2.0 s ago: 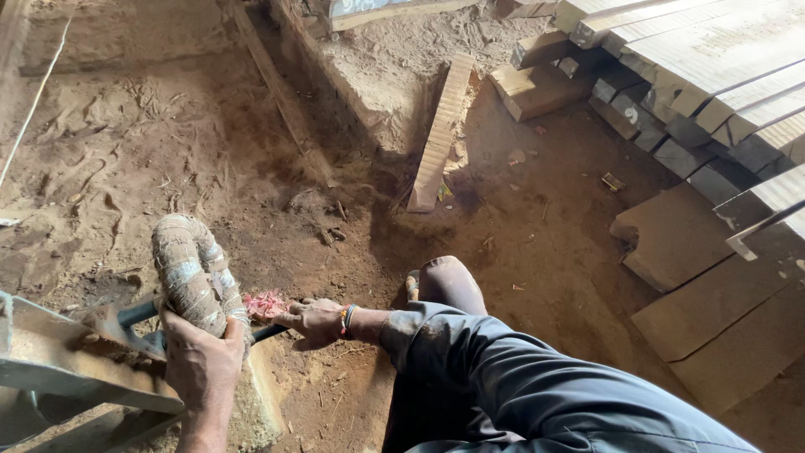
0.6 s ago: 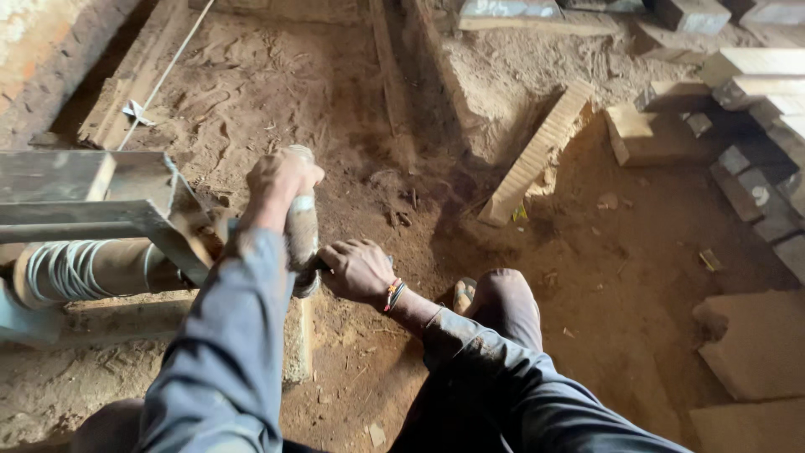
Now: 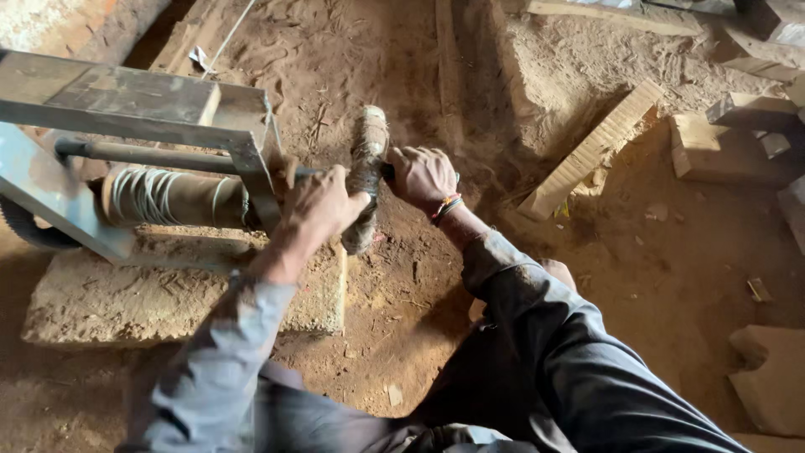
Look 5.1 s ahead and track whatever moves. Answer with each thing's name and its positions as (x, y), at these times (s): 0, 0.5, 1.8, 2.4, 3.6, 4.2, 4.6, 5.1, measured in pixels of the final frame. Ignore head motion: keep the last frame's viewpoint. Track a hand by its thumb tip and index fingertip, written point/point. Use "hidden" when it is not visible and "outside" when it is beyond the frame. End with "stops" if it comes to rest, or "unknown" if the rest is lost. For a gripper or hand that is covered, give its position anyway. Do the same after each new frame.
left hand: (357, 194)/(345, 191) (349, 242)/(324, 220) (380, 217)/(336, 183) (383, 201)/(348, 146) (388, 210)/(354, 159) (367, 178)/(353, 130) (368, 156)/(353, 109) (364, 145)/(354, 126)
right hand: (383, 165)/(398, 167) (384, 153)/(397, 156) (386, 135)/(399, 139) (375, 170)/(393, 174) (371, 253)/(385, 254) (369, 262)/(378, 260) (371, 260)/(378, 257) (377, 252)/(384, 252)

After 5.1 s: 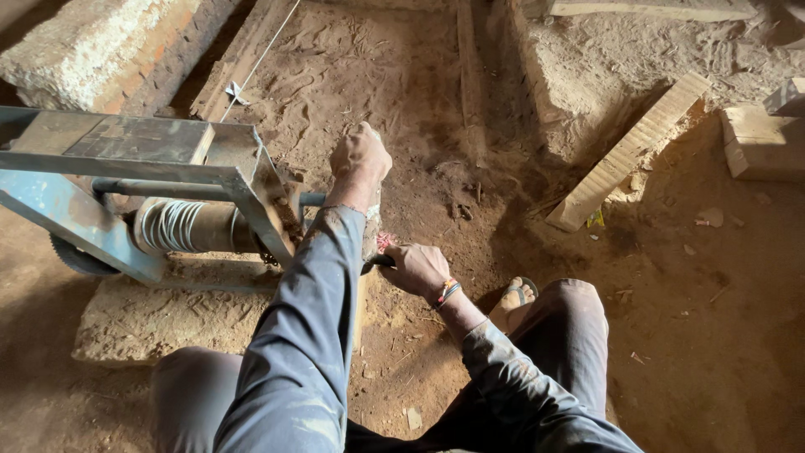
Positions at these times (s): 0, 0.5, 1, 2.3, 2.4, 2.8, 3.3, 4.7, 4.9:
cloth-wrapped winch handwheel with crank handle: (369, 201) (371, 206) (375, 202) (351, 207) (353, 207) (356, 206) (354, 203) stops
left hand: (369, 159)/(360, 142) (379, 152)/(365, 148) (384, 153)/(370, 154) (348, 259)/(329, 250) (350, 263)/(337, 252) (348, 255)/(335, 238) (347, 249)/(332, 230) (365, 252)/(335, 207) (368, 252)/(338, 206)
right hand: (380, 265)/(388, 265) (382, 253)/(382, 244) (376, 237)/(385, 222) (373, 175)/(394, 181) (375, 171)/(393, 176) (380, 159)/(396, 168) (376, 151)/(393, 160) (378, 147)/(398, 154) (380, 147)/(401, 156)

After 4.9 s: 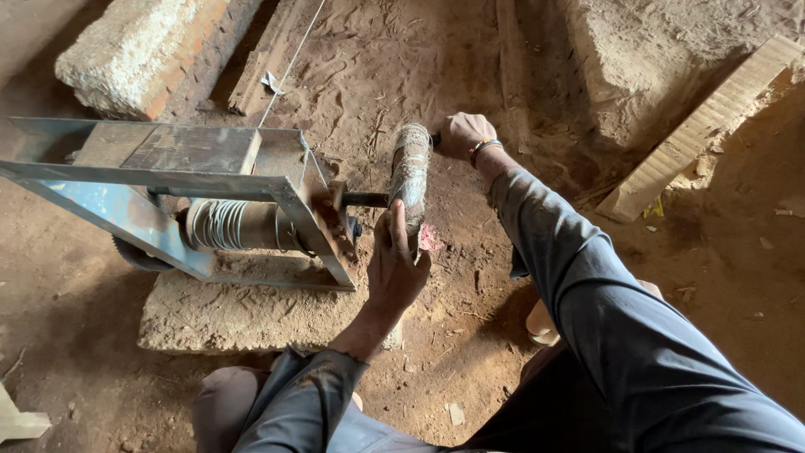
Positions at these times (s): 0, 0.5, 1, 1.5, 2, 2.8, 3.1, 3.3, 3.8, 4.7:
left hand: (423, 250)/(394, 205) (428, 222)/(398, 181) (428, 207)/(403, 157) (427, 207)/(403, 156) (427, 209)/(403, 161) (427, 200)/(404, 148) (422, 200)/(401, 149) (418, 198)/(399, 148) (424, 208)/(400, 159) (425, 200)/(398, 160)
right hand: (433, 135)/(454, 144) (438, 141)/(452, 147) (435, 154)/(451, 158) (433, 179)/(448, 178) (432, 179)/(450, 181) (429, 190)/(448, 192) (425, 213)/(444, 212) (423, 227)/(441, 223) (424, 240)/(439, 235) (425, 261)/(441, 255)

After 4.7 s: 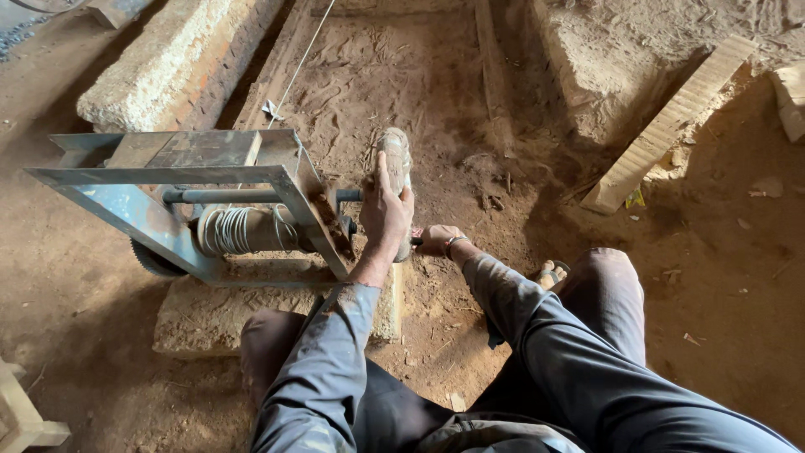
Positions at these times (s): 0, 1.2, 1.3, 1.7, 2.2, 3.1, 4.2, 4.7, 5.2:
left hand: (406, 187)/(378, 152) (397, 173)/(378, 130) (396, 170)/(379, 129) (391, 152)/(379, 131) (399, 135)/(383, 133) (409, 140)/(395, 144) (380, 208)/(363, 228) (385, 247)/(377, 237) (376, 234)/(373, 221)
right hand: (414, 252)/(430, 246) (420, 256)/(432, 257) (418, 254)/(432, 257) (411, 250)/(425, 252) (411, 233)/(420, 230) (411, 208)/(418, 199) (395, 188)/(420, 192) (406, 160)/(429, 168) (413, 142)/(432, 152)

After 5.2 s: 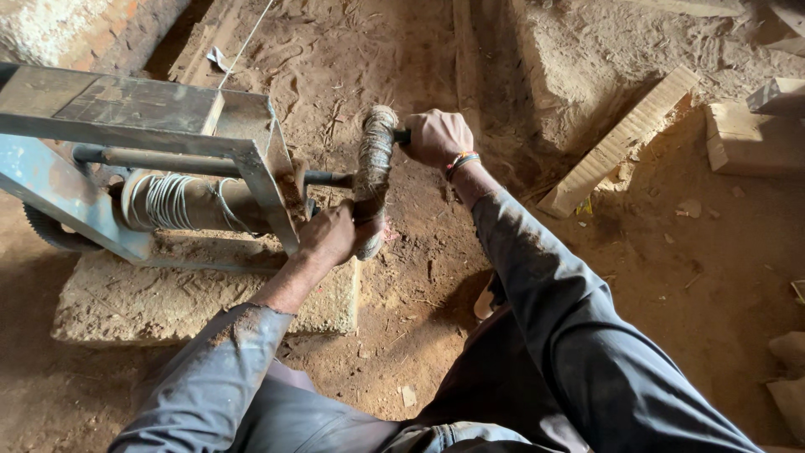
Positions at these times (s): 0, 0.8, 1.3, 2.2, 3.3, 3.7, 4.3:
left hand: (346, 222)/(345, 207) (370, 251)/(335, 209) (381, 245)/(337, 194) (386, 212)/(359, 161) (394, 179)/(366, 126) (396, 181)/(368, 125) (391, 188)/(373, 132)
right hand: (405, 128)/(423, 143) (387, 128)/(410, 134) (389, 131)/(407, 135) (390, 146)/(407, 150) (398, 178)/(408, 175) (397, 184)/(409, 180) (391, 193)/(410, 195)

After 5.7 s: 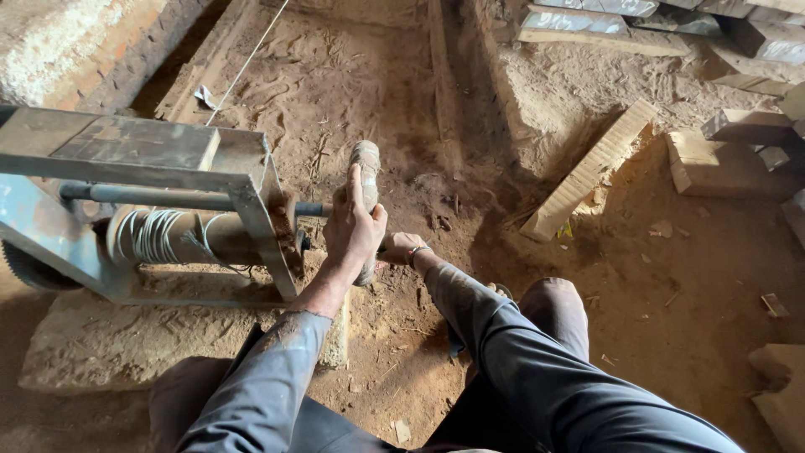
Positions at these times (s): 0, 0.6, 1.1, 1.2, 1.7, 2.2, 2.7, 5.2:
cloth-wrapped winch handwheel with crank handle: (365, 210) (366, 205) (366, 202) (368, 202) (363, 206) (351, 208) (349, 212) (357, 240)
left hand: (375, 208)/(348, 165) (378, 210)/(351, 166) (381, 208)/(353, 166) (381, 212)/(352, 168) (378, 211)/(347, 170) (362, 207)/(336, 161) (355, 189)/(338, 145) unknown
right hand: (376, 258)/(385, 253) (374, 264)/(386, 256) (373, 269)/(386, 263) (372, 270)/(386, 263) (368, 274)/(384, 270) (366, 279)/(376, 278) (369, 282)/(378, 283) (380, 199)/(389, 207)

